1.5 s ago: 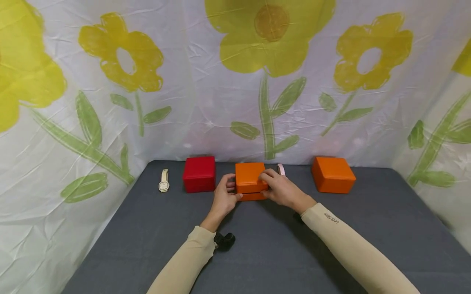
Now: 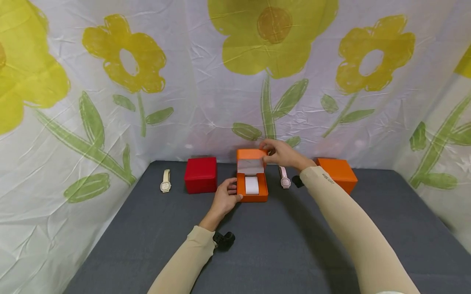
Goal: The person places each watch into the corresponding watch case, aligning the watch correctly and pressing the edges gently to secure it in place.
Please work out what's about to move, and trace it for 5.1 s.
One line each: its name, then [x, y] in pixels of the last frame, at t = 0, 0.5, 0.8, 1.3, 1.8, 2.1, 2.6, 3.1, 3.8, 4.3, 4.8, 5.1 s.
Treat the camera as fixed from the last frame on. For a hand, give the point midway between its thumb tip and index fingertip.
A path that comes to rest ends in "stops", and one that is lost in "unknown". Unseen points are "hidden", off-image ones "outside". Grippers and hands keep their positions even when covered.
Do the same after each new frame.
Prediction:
pink wristwatch: [286, 181] [286, 181] [286, 181] [286, 181] [286, 181] [280, 179] [281, 177] [279, 177] [280, 177] [277, 177] [272, 182] [270, 186]
left hand: [236, 187] [236, 188] [236, 188] [238, 185] [244, 181] [248, 181] [248, 184] [248, 184] [248, 180] [247, 182] [249, 185] [249, 186]
right hand: [255, 154] [254, 148] [254, 147] [265, 153] [276, 169] [278, 177] [280, 182] [279, 181] [278, 179] [273, 180] [267, 183] [264, 186]

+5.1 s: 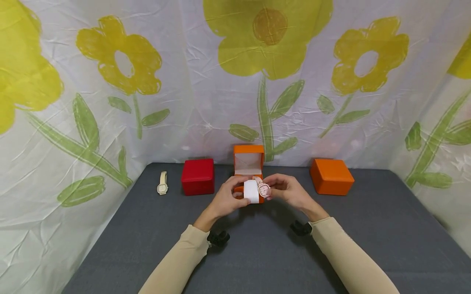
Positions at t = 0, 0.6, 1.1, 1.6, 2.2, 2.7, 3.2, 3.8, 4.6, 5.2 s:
pink wristwatch: [264, 189] [260, 187] [262, 185] [263, 183] [259, 182] [260, 195] [261, 196] [257, 199] [257, 193] [256, 188]
white watch cushion: [251, 191] [250, 187] [251, 186] [252, 185] [250, 181] [250, 189] [252, 191] [255, 193] stops
right hand: [261, 187] [256, 188] [257, 186] [258, 185] [255, 186] [254, 191] [255, 194] [252, 195] [252, 193] [253, 190]

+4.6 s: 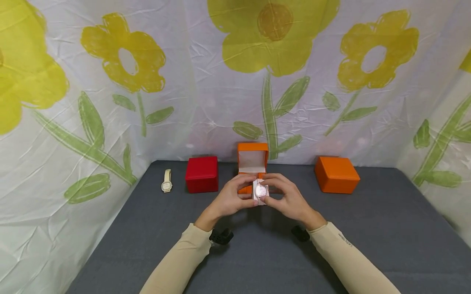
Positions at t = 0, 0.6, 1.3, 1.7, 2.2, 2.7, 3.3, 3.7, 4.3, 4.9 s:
pink wristwatch: [261, 191] [260, 187] [255, 181] stops
white watch cushion: [260, 192] [260, 189] [255, 185] stops
left hand: [253, 188] [253, 188] [249, 183] [247, 180] [247, 181] [247, 182] [238, 185] [238, 185] [236, 178] [237, 180]
right hand: [256, 191] [257, 188] [254, 184] [251, 181] [250, 181] [250, 183] [263, 151] [255, 146] [255, 154] [256, 170]

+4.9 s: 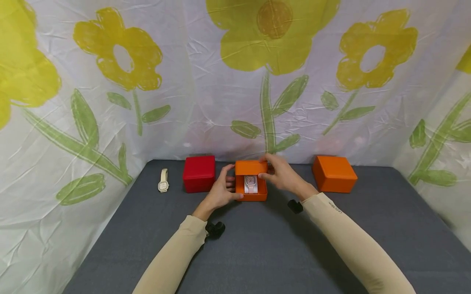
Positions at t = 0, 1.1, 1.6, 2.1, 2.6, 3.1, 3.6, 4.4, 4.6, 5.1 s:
orange watch box: [251, 180] [251, 181] [251, 181] [259, 176] [263, 171] stops
left hand: [235, 180] [235, 186] [235, 184] [242, 177] [246, 172] [246, 174] [235, 186] [199, 180] [193, 177] [187, 176]
right hand: [254, 170] [256, 187] [259, 182] [267, 177] [270, 172] [271, 173] [264, 182] [223, 185] [215, 179] [207, 175]

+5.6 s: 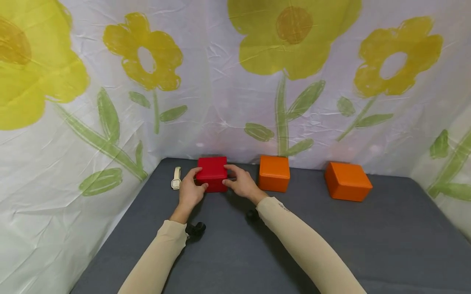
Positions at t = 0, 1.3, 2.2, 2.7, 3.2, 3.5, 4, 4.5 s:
red watch box: [212, 175] [222, 180] [221, 180] [221, 180] [221, 178] [221, 175] stops
left hand: [200, 175] [207, 185] [207, 184] [206, 180] [206, 178] stops
right hand: [219, 173] [228, 180] [227, 185] [225, 177] [224, 160] [223, 154] [222, 148] [223, 147]

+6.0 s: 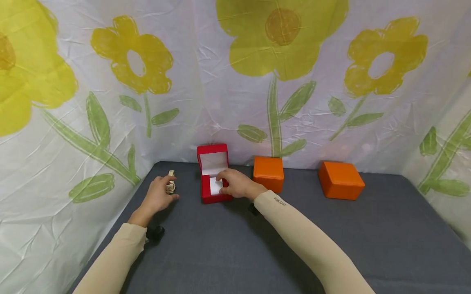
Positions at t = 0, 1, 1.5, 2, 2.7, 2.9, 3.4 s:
cream wristwatch: [171, 186] [170, 187] [173, 187] [180, 187] [198, 182] [209, 180] [218, 176]
white watch cushion: [216, 186] [216, 186] [217, 184] [216, 183] [227, 185] [228, 185] [232, 181]
left hand: [174, 186] [169, 187] [171, 188] [178, 187] [197, 181] [206, 180] [216, 175]
right hand: [214, 186] [211, 185] [212, 183] [212, 182] [222, 183] [224, 183] [229, 178]

